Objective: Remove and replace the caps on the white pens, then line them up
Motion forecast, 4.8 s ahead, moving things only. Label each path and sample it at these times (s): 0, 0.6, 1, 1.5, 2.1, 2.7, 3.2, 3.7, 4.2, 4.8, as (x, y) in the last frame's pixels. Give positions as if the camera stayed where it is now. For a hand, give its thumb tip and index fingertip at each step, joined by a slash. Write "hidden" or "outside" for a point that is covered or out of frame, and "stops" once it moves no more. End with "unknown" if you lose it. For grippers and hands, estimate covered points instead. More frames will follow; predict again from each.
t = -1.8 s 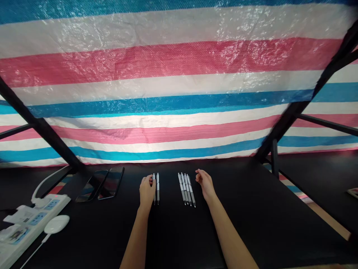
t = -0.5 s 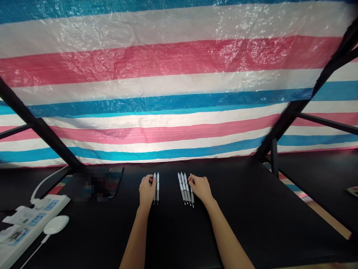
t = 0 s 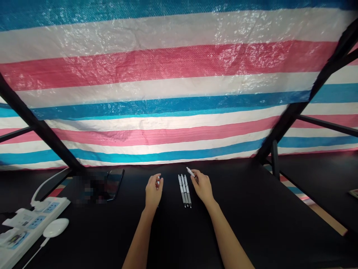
white pen with gray grip: (193, 176) (182, 183) (177, 181) (175, 179) (175, 182) (173, 180) (175, 177) stops
left hand: (161, 178)/(161, 174) (170, 182)/(173, 182) (162, 179)/(164, 178) (162, 179)/(164, 175) unknown
right hand: (193, 176)/(190, 171) (180, 183)/(176, 178) (183, 183)/(180, 180) (184, 180)/(181, 184) (184, 181)/(185, 189) (184, 179)/(180, 179) (187, 177)/(183, 176) stops

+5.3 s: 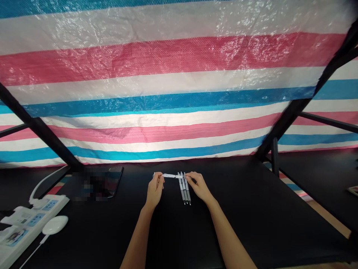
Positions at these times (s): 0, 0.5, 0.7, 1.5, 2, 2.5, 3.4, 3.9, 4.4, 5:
left hand: (162, 176)/(164, 179) (157, 172)/(157, 182) (152, 172)/(152, 181) (153, 172)/(153, 181) (153, 172)/(153, 182) (153, 172)/(153, 182) (161, 173)/(162, 183) (163, 175)/(163, 183) stops
right hand: (186, 176)/(182, 178) (187, 175)/(183, 175) (189, 174)/(185, 174) (188, 175)/(185, 174) (188, 174)/(185, 174) (188, 174)/(185, 174) (184, 177)/(181, 177) (186, 176)/(183, 176) (187, 174)/(188, 184) (187, 175)/(184, 178)

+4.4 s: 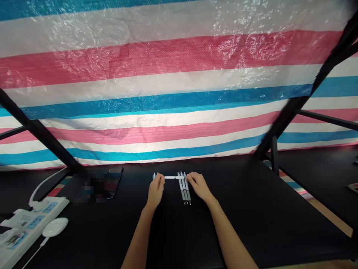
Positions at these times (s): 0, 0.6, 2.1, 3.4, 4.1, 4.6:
left hand: (164, 177)/(164, 183) (164, 177)/(163, 185) (162, 177)/(163, 173) stops

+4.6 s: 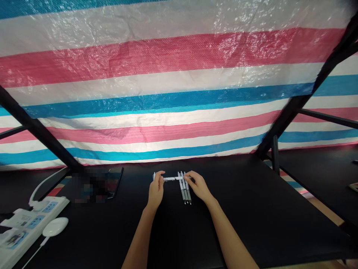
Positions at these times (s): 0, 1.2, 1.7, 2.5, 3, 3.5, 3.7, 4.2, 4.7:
white pen with gray grip: (175, 179) (170, 181) (170, 184) (167, 186) (169, 189) (168, 188) (167, 188) (149, 183) (147, 180)
left hand: (162, 176)/(165, 173) (165, 174)/(158, 167) (167, 175)/(161, 166) (164, 173)/(161, 167) (168, 175)/(165, 170) (166, 175)/(162, 166) (165, 174)/(161, 166) (151, 172)/(146, 175) (151, 179)/(149, 175)
right hand: (185, 176)/(184, 179) (175, 183)/(177, 193) (174, 184)/(177, 193) (178, 183)/(182, 188) stops

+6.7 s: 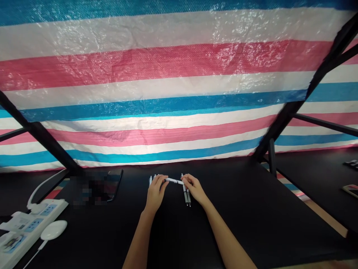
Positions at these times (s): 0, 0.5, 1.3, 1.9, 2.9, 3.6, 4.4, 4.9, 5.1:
white pen with gray grip: (177, 182) (174, 181) (173, 181) (172, 180) (173, 180) (168, 181) (170, 180) (173, 181) (173, 182)
left hand: (166, 181)/(168, 177) (162, 180)/(163, 179) (159, 179)/(162, 181) (158, 179)/(161, 180) (159, 179)/(161, 182) (153, 178)/(155, 183) (155, 178)/(157, 182) (160, 180)/(162, 181) (161, 182)/(163, 181)
right hand: (184, 177)/(181, 181) (183, 179)/(181, 186) (184, 178)/(184, 186) (183, 179)/(182, 180) (182, 180)/(181, 181) (193, 176)/(190, 176) (189, 176)/(187, 177) (184, 181)/(183, 180) (184, 182)/(182, 180)

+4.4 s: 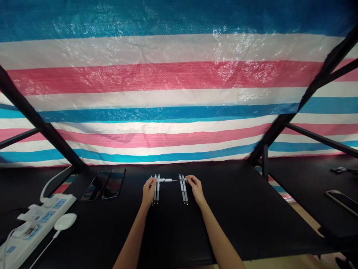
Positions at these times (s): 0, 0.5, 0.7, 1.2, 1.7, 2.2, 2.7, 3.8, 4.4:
left hand: (156, 178)/(158, 182) (160, 181)/(162, 181) stops
right hand: (187, 177)/(185, 178) (182, 182)/(181, 181) (182, 182)/(181, 180) (183, 181)/(181, 180) (183, 181)/(181, 180) (183, 183)/(180, 180) (182, 182)/(180, 181) (181, 181)/(180, 183) (182, 180)/(181, 184)

